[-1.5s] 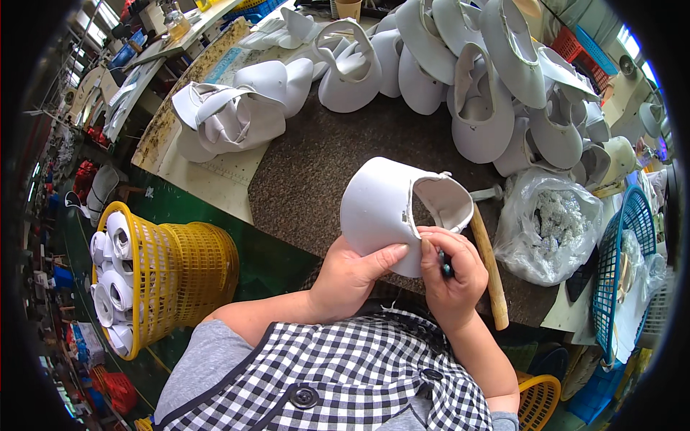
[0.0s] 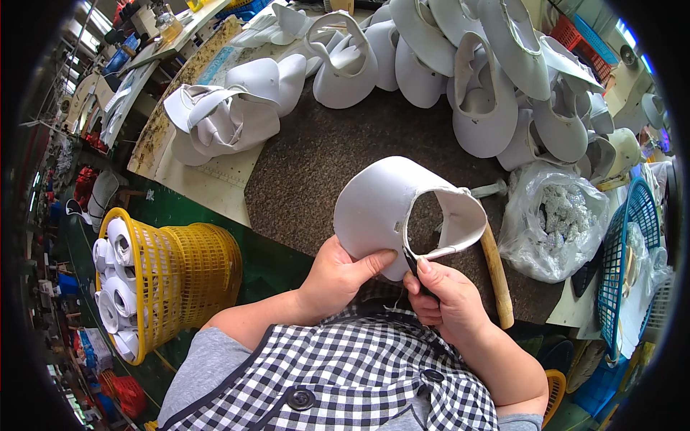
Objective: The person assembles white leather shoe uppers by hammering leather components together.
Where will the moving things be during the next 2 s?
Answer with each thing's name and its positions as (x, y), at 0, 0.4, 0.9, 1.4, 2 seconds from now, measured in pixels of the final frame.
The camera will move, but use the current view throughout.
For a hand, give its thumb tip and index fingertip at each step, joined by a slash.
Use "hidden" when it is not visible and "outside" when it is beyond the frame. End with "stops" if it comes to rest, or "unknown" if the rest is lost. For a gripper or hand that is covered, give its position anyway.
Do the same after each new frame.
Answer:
white leather shoe upper: (397, 215) (394, 213) (384, 223) (364, 144) outside
small black and teal thread snips: (417, 270) (408, 311) (415, 272) (468, 285) (565, 308)
left hand: (388, 253)/(397, 243) (386, 254)/(392, 238) (358, 240)/(370, 214) (334, 122)/(339, 111) outside
right hand: (425, 256)/(414, 291) (394, 332)/(406, 315) (404, 275)/(406, 258) (469, 270)/(469, 249) (559, 312)/(569, 303)

